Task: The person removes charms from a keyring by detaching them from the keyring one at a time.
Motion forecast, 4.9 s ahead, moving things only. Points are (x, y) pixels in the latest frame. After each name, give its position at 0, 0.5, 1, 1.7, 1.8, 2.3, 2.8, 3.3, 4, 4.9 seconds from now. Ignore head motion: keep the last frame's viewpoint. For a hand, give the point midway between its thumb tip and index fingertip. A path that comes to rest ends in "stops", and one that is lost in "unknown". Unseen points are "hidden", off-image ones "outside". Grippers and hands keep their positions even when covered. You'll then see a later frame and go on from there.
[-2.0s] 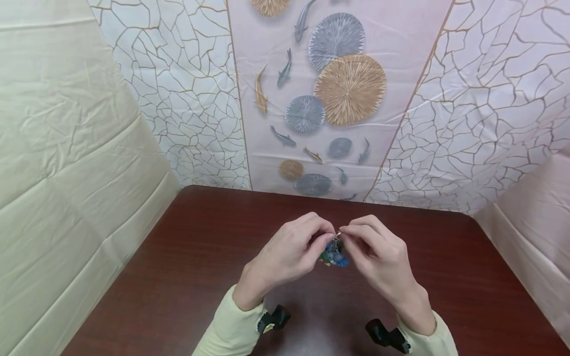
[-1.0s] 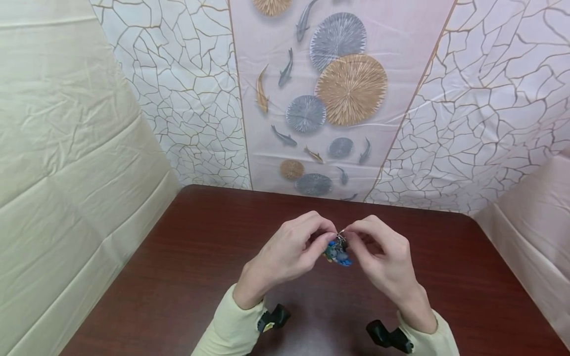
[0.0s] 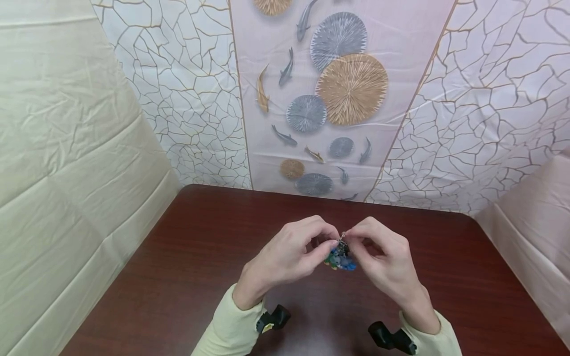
right hand: (352, 236) (348, 235) (351, 237) (347, 240) (346, 239) (343, 237) (342, 243) stops

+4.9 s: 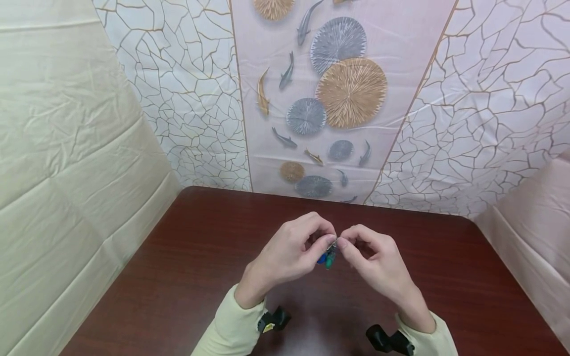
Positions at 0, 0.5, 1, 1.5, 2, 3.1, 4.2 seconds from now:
metal keyring with blue charms: (331, 248) (331, 247) (331, 247) (330, 244) (330, 245) (331, 240) (335, 229)
small green animal charm: (330, 261) (333, 260) (334, 258) (332, 254) (332, 257) (337, 260) (334, 247)
left hand: (338, 238) (337, 236) (338, 237) (335, 234) (334, 234) (327, 227) (277, 222)
right hand: (344, 243) (344, 243) (342, 242) (342, 241) (341, 241) (344, 237) (346, 227)

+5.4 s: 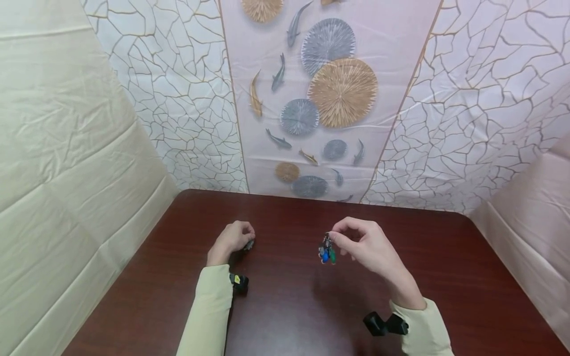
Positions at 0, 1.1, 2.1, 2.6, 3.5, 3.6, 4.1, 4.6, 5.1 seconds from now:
metal keyring with blue charms: (327, 245) (331, 247) (334, 239) (337, 237) (337, 237) (338, 237) (338, 238) (338, 245) (333, 248)
small green animal charm: (333, 255) (336, 259) (337, 251) (336, 252) (327, 241) (326, 242) (324, 241) (320, 245) (315, 249)
left hand: (260, 235) (280, 214) (319, 234) (338, 248) (339, 240) (339, 240) (336, 238) (335, 244) (331, 245)
right hand: (336, 235) (339, 234) (344, 227) (343, 225) (342, 225) (342, 225) (346, 225) (347, 230) (340, 238)

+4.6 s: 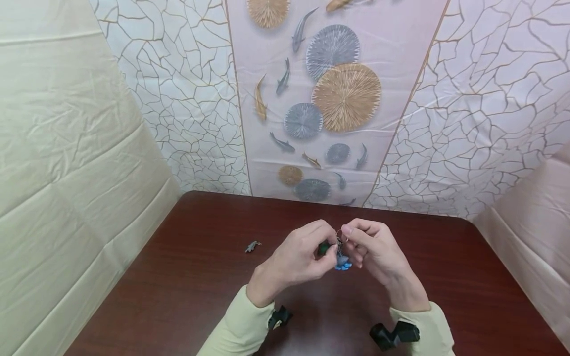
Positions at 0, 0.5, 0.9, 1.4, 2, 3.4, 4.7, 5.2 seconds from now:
metal keyring with blue charms: (341, 247) (337, 250) (336, 254) (339, 247) (336, 245) (332, 246) (329, 248) (325, 252)
small green animal charm: (323, 247) (318, 251) (317, 254) (318, 253) (317, 249) (312, 236) (307, 241) (306, 243)
left hand: (339, 247) (334, 248) (333, 251) (334, 250) (332, 247) (330, 235) (331, 240) (328, 242)
right hand: (351, 233) (344, 241) (343, 246) (345, 241) (348, 239) (343, 245) (340, 249) (335, 252)

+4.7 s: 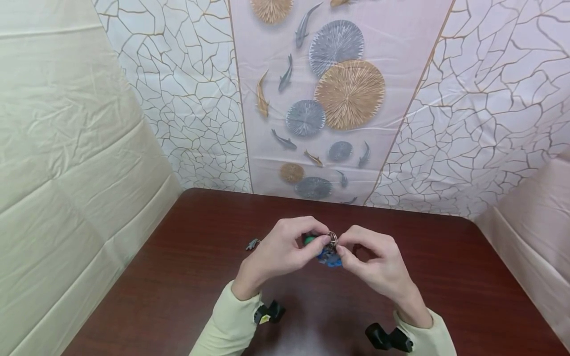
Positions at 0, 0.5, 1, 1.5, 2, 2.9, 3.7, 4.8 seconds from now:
small green animal charm: (309, 240) (308, 243) (311, 238) (307, 238) (299, 239) (287, 239) (279, 241) (278, 247)
left hand: (334, 239) (331, 241) (334, 240) (330, 241) (324, 247) (295, 233) (289, 234) (289, 237)
right hand: (343, 248) (337, 252) (342, 248) (342, 245) (339, 245) (347, 233) (344, 235) (343, 237)

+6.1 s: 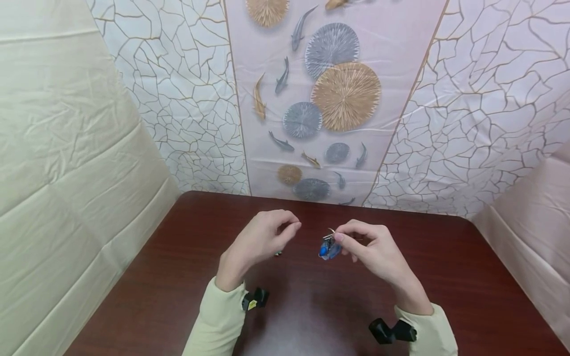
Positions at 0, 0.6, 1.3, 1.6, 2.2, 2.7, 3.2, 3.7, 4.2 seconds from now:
metal keyring with blue charms: (330, 242) (330, 242) (335, 238) (337, 237) (341, 235) (341, 234) (339, 245) (339, 252) (332, 253)
left hand: (305, 227) (327, 246) (335, 247) (340, 245) (342, 237) (339, 239) (339, 246) (338, 250) (332, 252)
right hand: (341, 237) (341, 235) (344, 233) (346, 234) (349, 234) (351, 234) (351, 239) (350, 244) (341, 251)

